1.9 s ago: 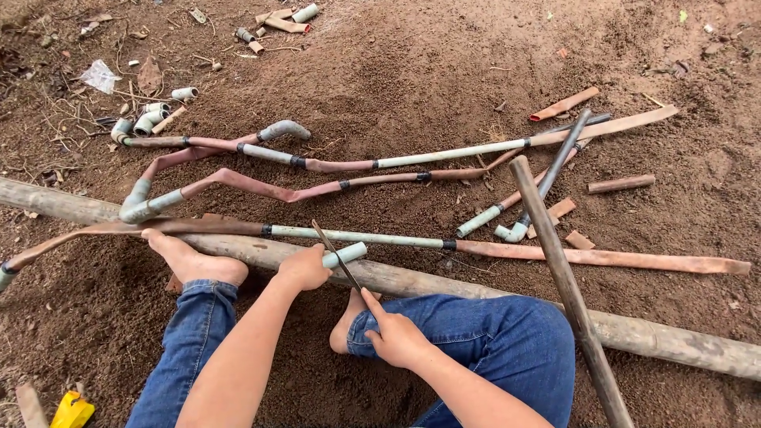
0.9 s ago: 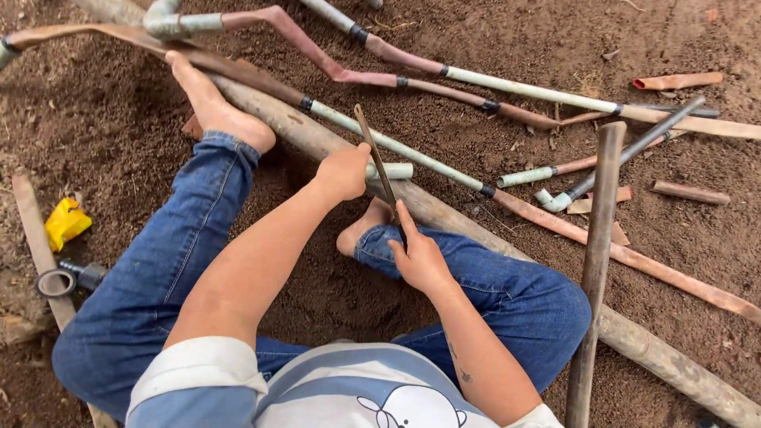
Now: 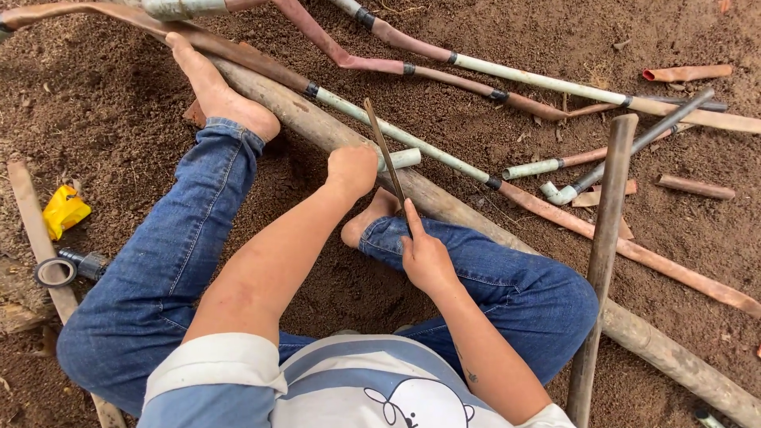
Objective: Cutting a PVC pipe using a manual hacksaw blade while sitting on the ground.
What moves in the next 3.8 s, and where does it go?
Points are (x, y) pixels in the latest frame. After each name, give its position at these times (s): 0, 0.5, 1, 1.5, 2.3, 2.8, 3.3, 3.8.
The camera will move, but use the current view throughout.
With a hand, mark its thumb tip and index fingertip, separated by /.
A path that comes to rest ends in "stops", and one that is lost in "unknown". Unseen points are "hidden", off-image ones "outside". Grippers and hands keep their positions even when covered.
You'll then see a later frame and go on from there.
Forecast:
hacksaw blade: (385, 155) (383, 141) (388, 158) (390, 161) (377, 127) (380, 126) (381, 127) (390, 150)
right hand: (410, 237)/(411, 201) (406, 222)/(407, 188) (413, 239)/(412, 204) (413, 241)/(413, 206) (402, 201)/(400, 167) (404, 199)/(402, 165) (408, 200)/(406, 164) (415, 224)/(415, 189)

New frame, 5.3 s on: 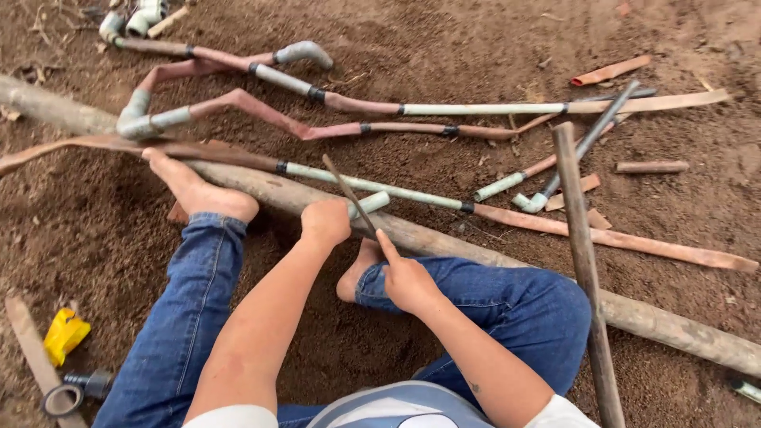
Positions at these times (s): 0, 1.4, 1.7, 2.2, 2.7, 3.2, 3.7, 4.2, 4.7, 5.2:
short pale green PVC pipe: (365, 206) (366, 210) (366, 210) (367, 211) (362, 203) (386, 183) (382, 178) (386, 181) (386, 183) (353, 195)
hacksaw blade: (351, 197) (353, 203) (352, 204) (346, 193) (348, 200) (372, 193) (378, 201) (379, 203) (375, 202) (338, 208)
left hand: (336, 218)/(334, 221) (336, 218)/(335, 221) (336, 218)/(336, 222) (338, 219)/(338, 224) (334, 213)/(333, 218) (358, 193)/(360, 198) (357, 184)/(359, 188) (361, 185)/(360, 190) (362, 189)/(361, 193) (330, 204)/(333, 209)
right hand: (389, 264)/(382, 232) (394, 271)/(384, 237) (394, 270)/(385, 239) (386, 253)/(377, 222) (391, 269)/(383, 235) (418, 263)/(411, 227) (420, 263)/(413, 224) (418, 265)/(412, 225) (415, 266)/(408, 225) (389, 277)/(379, 238)

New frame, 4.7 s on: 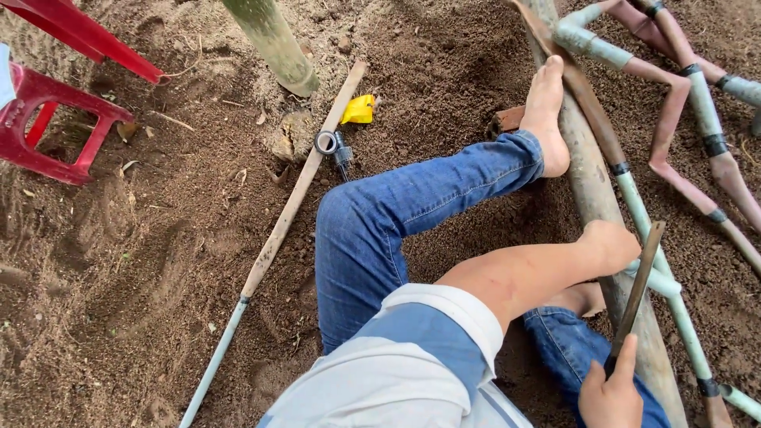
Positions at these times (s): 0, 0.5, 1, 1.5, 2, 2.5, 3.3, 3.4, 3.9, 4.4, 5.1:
short pale green PVC pipe: (653, 279) (611, 252) (603, 268) (610, 269) (619, 272) (610, 247) (621, 288) (611, 297) (615, 286) (611, 285) (630, 300)
hacksaw blade: (639, 287) (611, 256) (605, 266) (612, 268) (612, 272) (604, 266) (681, 288) (675, 288) (649, 279) (628, 269) (645, 276)
left hand: (624, 256)/(615, 257) (584, 235)/(578, 240) (575, 240)/(565, 248) (579, 243)/(570, 250) (580, 197)/(573, 197) (579, 256)/(578, 230) (590, 303)/(585, 275) (586, 304)/(583, 275) (588, 283)/(593, 260) (581, 273)/(591, 255) (630, 273)/(603, 270)
right hand: (597, 368)/(639, 338) (577, 351)/(608, 317) (568, 354)/(595, 325) (573, 356)/(600, 328) (576, 358)/(605, 329) (587, 346)/(599, 327) (622, 353)/(604, 336) (625, 354)/(603, 337) (601, 357)/(627, 338) (585, 350)/(614, 325) (581, 350)/(611, 325)

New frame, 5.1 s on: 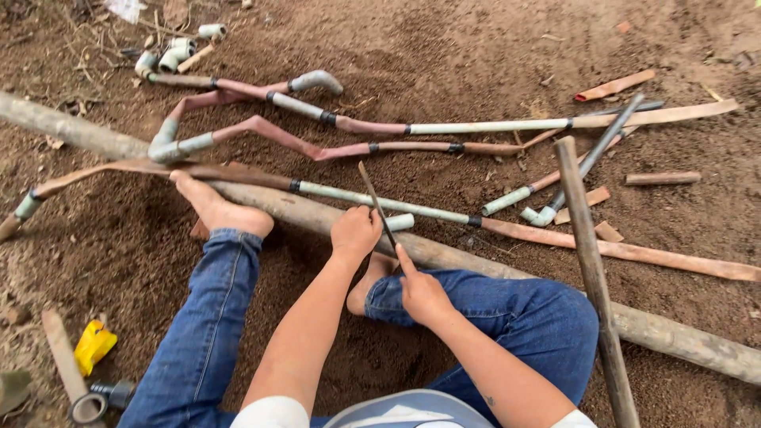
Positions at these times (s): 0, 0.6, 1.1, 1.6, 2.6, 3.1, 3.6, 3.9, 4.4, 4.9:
short pale green PVC pipe: (392, 224) (392, 228) (389, 224) (388, 223) (383, 218) (380, 218) (387, 220) (385, 227) (375, 224) (373, 225)
hacksaw blade: (378, 207) (379, 211) (383, 226) (386, 232) (389, 232) (384, 234) (390, 236) (391, 241) (384, 242) (382, 242)
left hand: (372, 213)/(366, 225) (372, 217)/(366, 229) (365, 215)/(364, 228) (364, 215)/(362, 229) (355, 225)/(354, 218) (363, 212)/(353, 219) (369, 224)/(361, 225) (370, 245)/(363, 220) (346, 235)/(352, 215) (343, 238)/(348, 218)
right hand: (407, 278)/(402, 246) (407, 278)/(401, 249) (418, 295)/(410, 263) (419, 306)/(412, 273) (425, 304)/(417, 269) (423, 304)/(413, 268) (426, 306)/(421, 270) (424, 321)/(420, 279) (421, 322)/(414, 281) (419, 324)/(411, 282)

